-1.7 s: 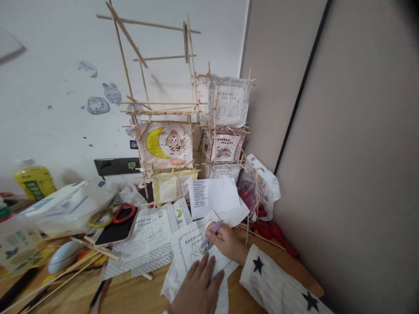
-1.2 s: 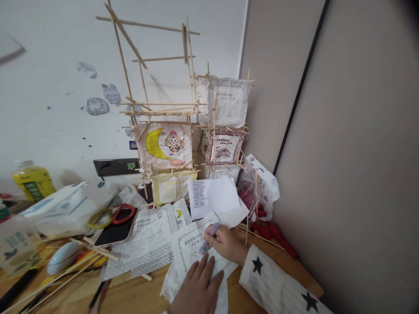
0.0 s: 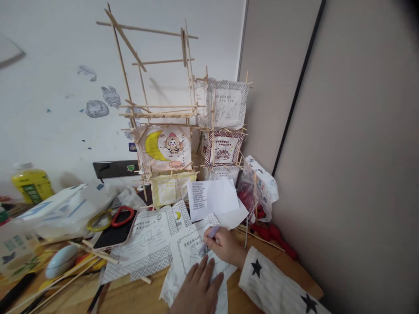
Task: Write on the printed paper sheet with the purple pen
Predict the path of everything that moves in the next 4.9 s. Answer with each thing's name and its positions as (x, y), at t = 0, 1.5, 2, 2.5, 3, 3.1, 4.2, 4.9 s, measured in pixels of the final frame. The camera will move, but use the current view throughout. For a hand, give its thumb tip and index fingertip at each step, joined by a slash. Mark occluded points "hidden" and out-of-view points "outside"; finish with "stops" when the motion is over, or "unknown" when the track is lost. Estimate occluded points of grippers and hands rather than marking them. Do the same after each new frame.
purple pen: (210, 237) (210, 227) (209, 232) (209, 233) (210, 231) (210, 230) (209, 230) (207, 234)
left hand: (204, 289)/(222, 274) (203, 289)/(222, 274) (205, 288)/(221, 274) (212, 288)/(222, 274) (209, 287)/(221, 275) (207, 286)/(221, 275) (214, 288)/(222, 274) (209, 288)/(222, 274)
right hand: (205, 237)/(205, 242) (211, 225)/(212, 211) (209, 230)/(213, 207) (211, 229)/(213, 209) (212, 227)/(215, 209) (211, 228)/(214, 210) (211, 230)/(214, 209) (208, 234)/(207, 216)

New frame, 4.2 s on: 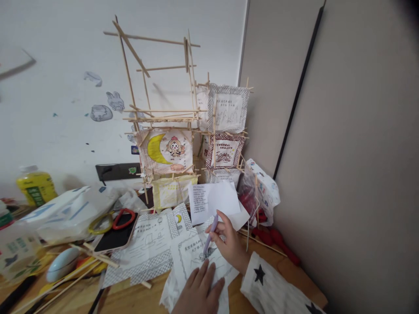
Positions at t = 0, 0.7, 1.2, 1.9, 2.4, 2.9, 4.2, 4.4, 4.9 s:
left hand: (215, 294)/(224, 280) (211, 294)/(223, 280) (205, 297)/(223, 281) (206, 296)/(223, 280) (210, 295)/(224, 281) (205, 296)/(223, 280) stops
right hand: (212, 234)/(215, 213) (209, 238)/(208, 219) (210, 237)/(212, 215) (209, 239)/(208, 219) stops

